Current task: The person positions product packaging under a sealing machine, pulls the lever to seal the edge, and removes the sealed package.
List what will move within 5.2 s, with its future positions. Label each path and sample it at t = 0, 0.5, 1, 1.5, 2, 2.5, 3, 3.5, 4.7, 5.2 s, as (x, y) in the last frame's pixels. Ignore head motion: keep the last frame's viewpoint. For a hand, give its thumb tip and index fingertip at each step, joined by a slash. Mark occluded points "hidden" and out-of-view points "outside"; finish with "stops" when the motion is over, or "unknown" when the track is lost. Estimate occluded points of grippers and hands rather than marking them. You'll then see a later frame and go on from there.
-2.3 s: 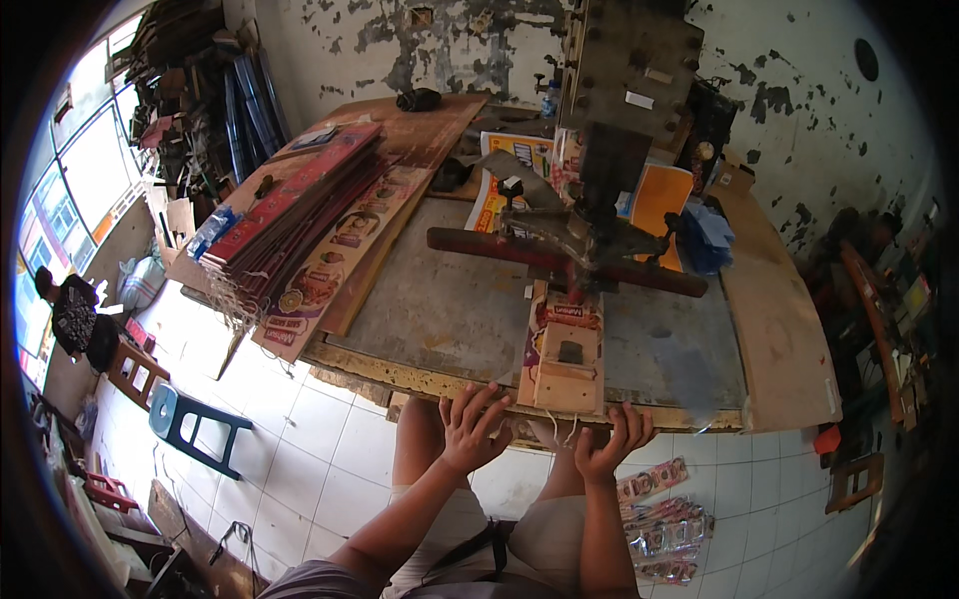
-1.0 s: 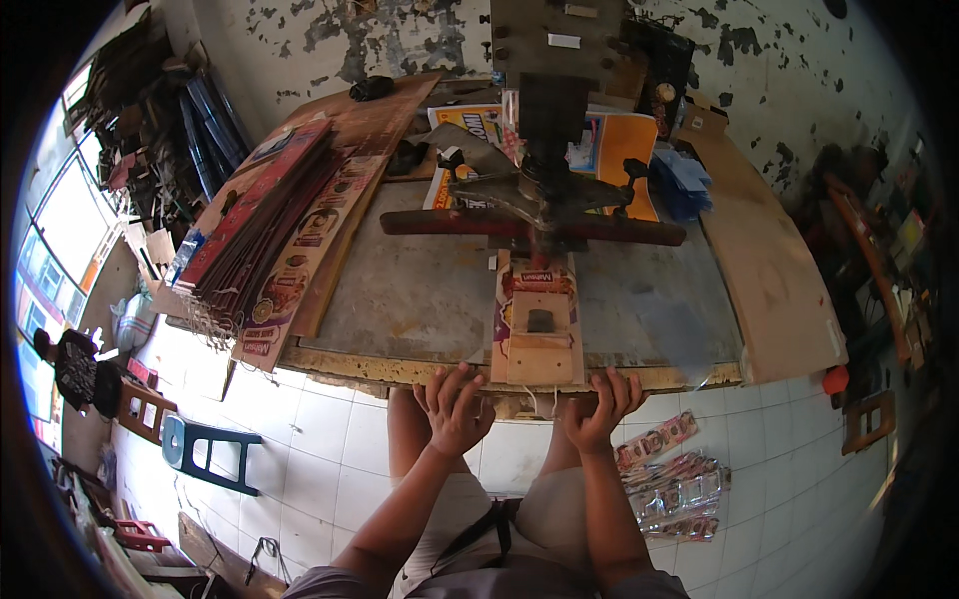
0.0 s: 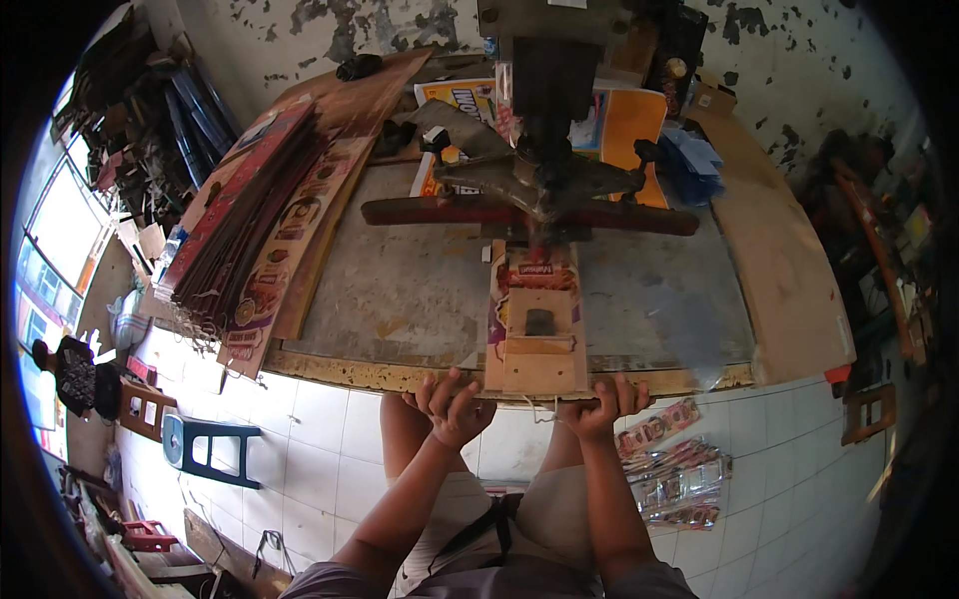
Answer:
small wooden block with a dark square patch: (539, 337) (539, 337) (539, 337) (541, 334) (546, 328) (547, 328) (539, 323) (536, 269) stops
left hand: (482, 393)/(475, 387) (483, 394)/(478, 375) (498, 402)/(489, 372) (507, 400)/(505, 369) (518, 404)/(512, 364) (527, 411)/(533, 373) (524, 414)/(535, 374) (527, 411)/(536, 373) (523, 414)/(532, 378) (521, 414)/(528, 380)
right hand: (576, 397)/(599, 385) (582, 394)/(601, 377) (575, 423)/(593, 387) (552, 387)/(553, 359) (555, 376)/(559, 354) (563, 378)/(567, 352) (553, 368)/(555, 342) (552, 300)/(549, 277) (555, 309)/(571, 299) (565, 305)/(570, 296)

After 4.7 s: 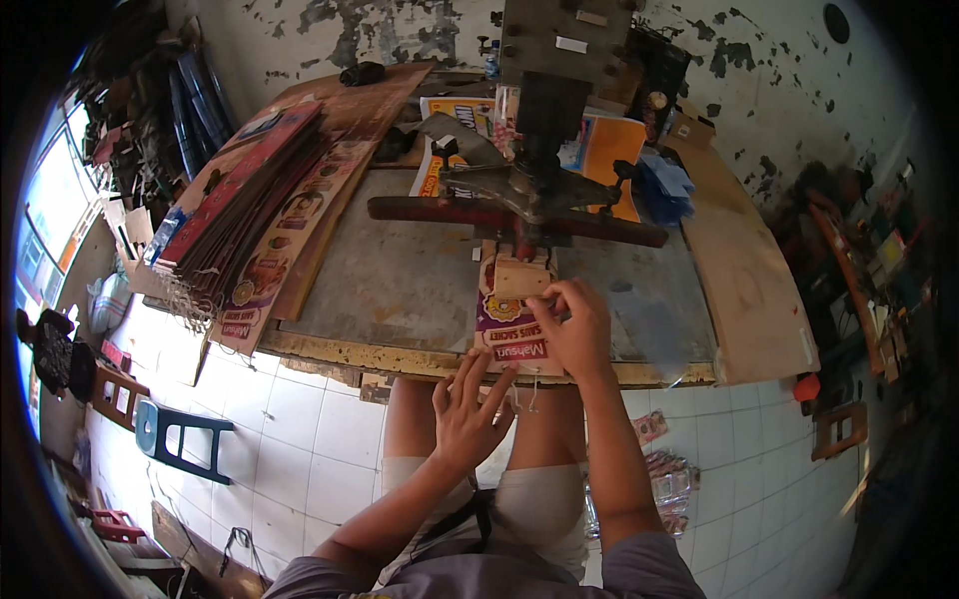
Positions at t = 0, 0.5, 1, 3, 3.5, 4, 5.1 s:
small wooden block with a dark square patch: (523, 276) (519, 275) (520, 276) (518, 276) (518, 274) (517, 275) (518, 298)
right hand: (533, 306)/(548, 297) (542, 302)/(548, 295) (557, 301)/(559, 277) (541, 306)/(531, 290) (549, 304)/(533, 290) (547, 299)/(533, 290) (539, 341)/(539, 321)

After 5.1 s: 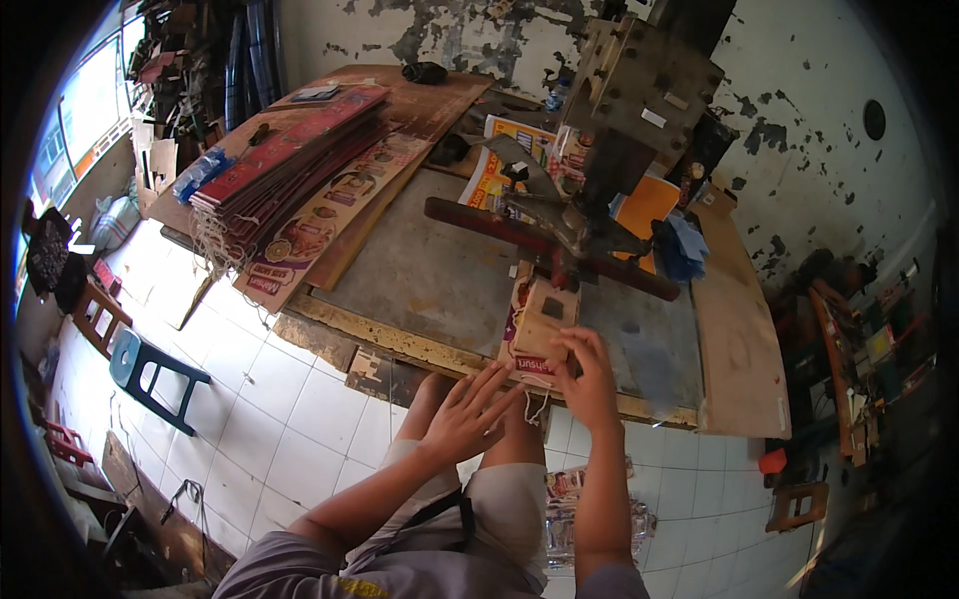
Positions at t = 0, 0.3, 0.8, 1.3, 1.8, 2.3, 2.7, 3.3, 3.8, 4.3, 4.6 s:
small wooden block with a dark square patch: (547, 319) (603, 361) (726, 362) stops
left hand: (500, 420)/(522, 386) (453, 409)/(458, 382) (417, 373)/(408, 343) (422, 364)/(406, 346) stops
right hand: (556, 361)/(560, 343) (604, 411)/(613, 394) (722, 375)/(729, 368) stops

